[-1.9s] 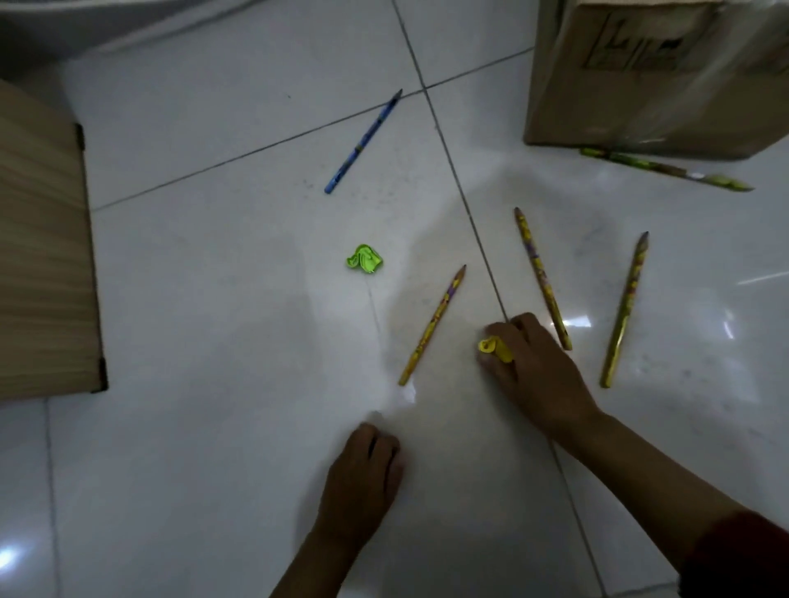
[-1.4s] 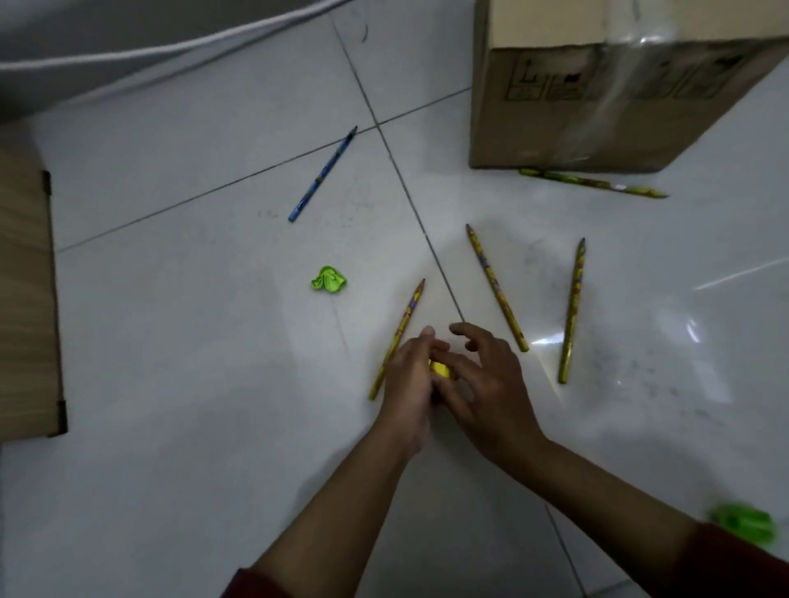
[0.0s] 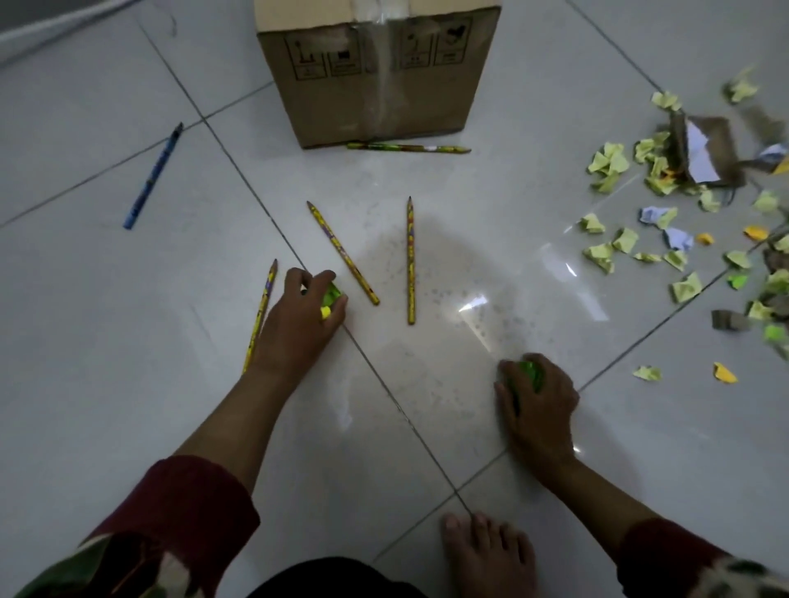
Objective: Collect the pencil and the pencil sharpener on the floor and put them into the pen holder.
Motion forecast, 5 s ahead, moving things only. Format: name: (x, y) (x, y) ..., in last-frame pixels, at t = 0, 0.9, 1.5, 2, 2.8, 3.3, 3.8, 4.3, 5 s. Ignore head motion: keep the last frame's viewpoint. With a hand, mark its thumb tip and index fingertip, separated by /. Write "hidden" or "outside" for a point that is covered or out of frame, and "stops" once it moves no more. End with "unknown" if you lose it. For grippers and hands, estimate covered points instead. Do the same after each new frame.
blue pencil: (153, 176) (153, 176) (153, 176) (153, 176) (155, 170) (152, 163) (202, 206) (302, 265) (337, 209)
yellow patterned pencil: (260, 317) (260, 317) (260, 317) (265, 296) (149, 192) (151, 177) (188, 217) (279, 255) (318, 214)
yellow patterned pencil: (343, 253) (343, 253) (343, 253) (337, 235) (391, 171) (393, 178) (383, 191) (335, 276) (349, 231)
yellow patterned pencil: (411, 260) (411, 260) (411, 260) (437, 235) (476, 198) (463, 218) (415, 253) (342, 306) hidden
green patterned pencil: (409, 148) (409, 148) (409, 148) (409, 148) (401, 159) (405, 179) (386, 189) (316, 226) (331, 226)
lime green pencil sharpener: (330, 296) (339, 306) (256, 295) (213, 257) (152, 201) (169, 213) (185, 225) (270, 261) (229, 287)
green translucent pencil sharpener: (530, 372) (339, 305) hidden hidden hidden hidden hidden hidden (255, 313)
left hand: (346, 297)/(331, 282) (343, 283)/(379, 281) (267, 282)/(270, 294) (255, 299)/(253, 293) (148, 202)/(143, 200) (135, 183)/(137, 177) (180, 223)/(181, 222) (295, 264)/(298, 258) (254, 281)/(258, 283)
right hand: (499, 380)/(505, 363) (328, 308)/(335, 264) (353, 265)/(402, 223) (366, 249)/(368, 259) (400, 168)/(407, 152) (405, 187)/(401, 176) (395, 192)/(402, 185) (265, 230)/(285, 248) (315, 229)/(338, 252)

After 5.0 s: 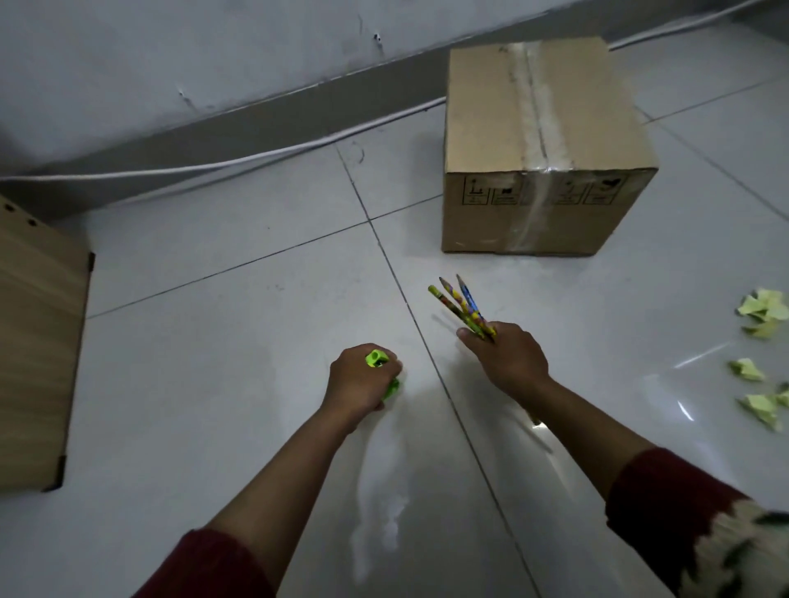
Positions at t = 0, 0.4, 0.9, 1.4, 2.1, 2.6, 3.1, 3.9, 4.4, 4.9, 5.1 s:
blue pencil: (475, 308) (431, 226) hidden hidden hidden hidden hidden hidden hidden hidden hidden
yellow patterned pencil: (469, 312) (428, 241) hidden hidden hidden hidden hidden hidden hidden hidden hidden
yellow patterned pencil: (488, 330) (446, 242) hidden hidden hidden hidden hidden hidden hidden hidden hidden
green patterned pencil: (471, 323) (430, 246) hidden hidden hidden hidden hidden hidden hidden hidden hidden
lime green pencil sharpener: (376, 359) (333, 279) hidden hidden hidden hidden hidden hidden hidden hidden hidden
green translucent pencil sharpener: (392, 387) (353, 304) hidden hidden hidden hidden hidden hidden hidden hidden hidden
left hand: (398, 358)/(402, 360) (352, 274)/(357, 272) unknown
right hand: (458, 323)/(473, 347) (425, 254)/(453, 275) unknown

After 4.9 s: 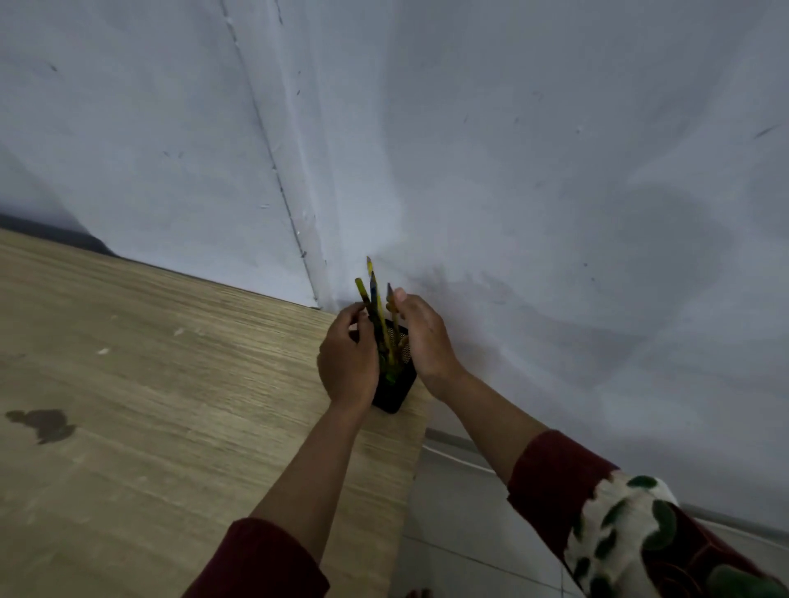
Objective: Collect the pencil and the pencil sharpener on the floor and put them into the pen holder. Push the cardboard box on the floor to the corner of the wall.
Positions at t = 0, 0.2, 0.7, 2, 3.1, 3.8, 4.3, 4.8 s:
yellow patterned pencil: (383, 324) (395, 330) (396, 304) (386, 316) (386, 316) hidden hidden hidden
yellow patterned pencil: (396, 327) (399, 304) (415, 306) (417, 306) (451, 347) hidden hidden hidden
left hand: (357, 312)/(366, 304) (371, 320)/(379, 309) (363, 322)/(367, 320) (363, 318)/(377, 321) (615, 430)/(594, 380) outside outside outside
right hand: (396, 288)/(379, 303) (381, 312)/(367, 311) (379, 305)/(373, 305) (400, 302)/(384, 320) (647, 424)/(621, 397) outside outside outside

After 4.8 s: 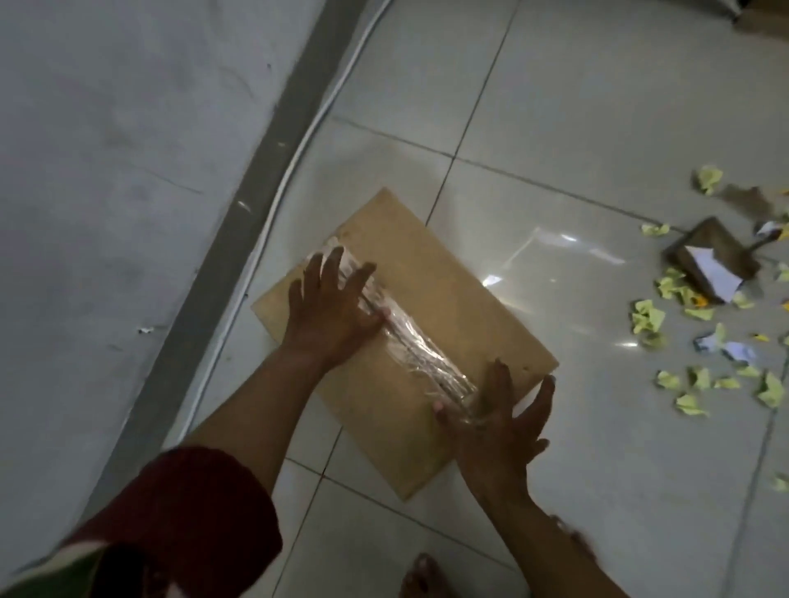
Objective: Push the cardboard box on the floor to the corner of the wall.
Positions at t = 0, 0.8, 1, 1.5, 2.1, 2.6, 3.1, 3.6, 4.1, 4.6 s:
taped cardboard box: (404, 342) (432, 317) (483, 273) hidden outside outside outside outside outside outside
left hand: (385, 307)/(368, 254) (377, 250)/(339, 183) (380, 199)/(318, 103) unknown
right hand: (432, 402)/(496, 354) (471, 355)/(541, 292) (553, 296)/(633, 206) unknown

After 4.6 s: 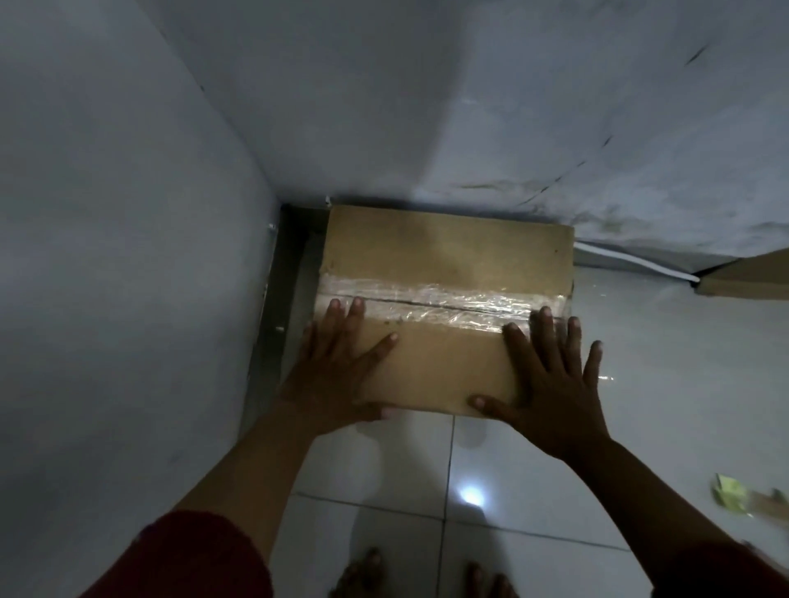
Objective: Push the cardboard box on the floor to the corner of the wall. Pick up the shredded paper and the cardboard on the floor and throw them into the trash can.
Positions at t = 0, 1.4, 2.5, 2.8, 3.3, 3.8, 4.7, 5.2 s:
taped cardboard box: (444, 308) (416, 303) stops

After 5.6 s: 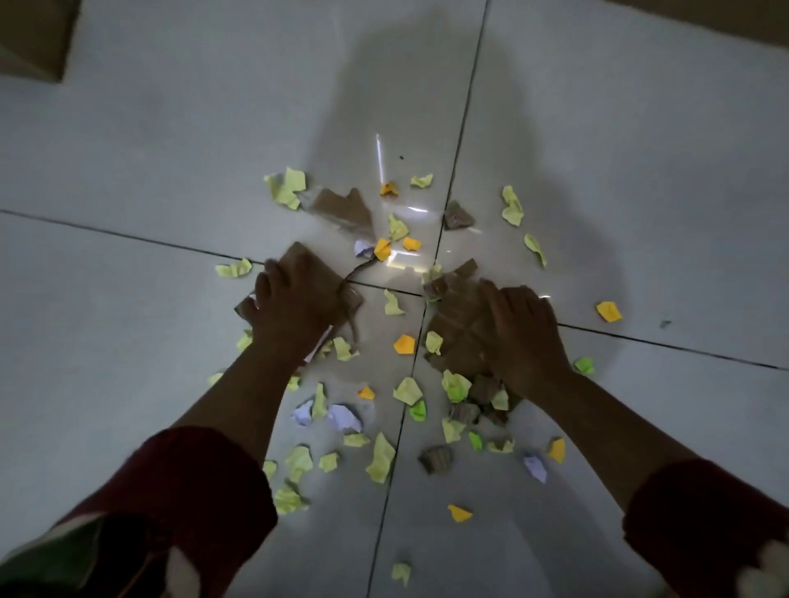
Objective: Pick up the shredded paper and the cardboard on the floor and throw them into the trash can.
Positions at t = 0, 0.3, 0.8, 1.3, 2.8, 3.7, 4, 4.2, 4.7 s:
cardboard piece with white label: (314, 296) (321, 303) (351, 322) (372, 391) (331, 370) (486, 367) (751, 373) outside hidden
plain brown cardboard piece: (471, 327) (467, 333) (461, 336) (410, 378) (343, 382) (500, 390) (764, 412) outside hidden
handful of paper scraps: (469, 404) (469, 404) (469, 404) hidden (407, 366) (615, 413) outside outside outside
left hand: (330, 314)/(296, 262) (281, 295)/(281, 274) (326, 296)/(312, 287) (405, 374)/(389, 349) (338, 361)/(314, 339) (513, 363)/(491, 321) outside outside unknown
right hand: (482, 342)/(486, 272) (479, 342)/(492, 314) (480, 316)/(486, 314) (437, 344)/(433, 339) (393, 374)/(392, 350) (642, 401)/(639, 401) outside outside unknown

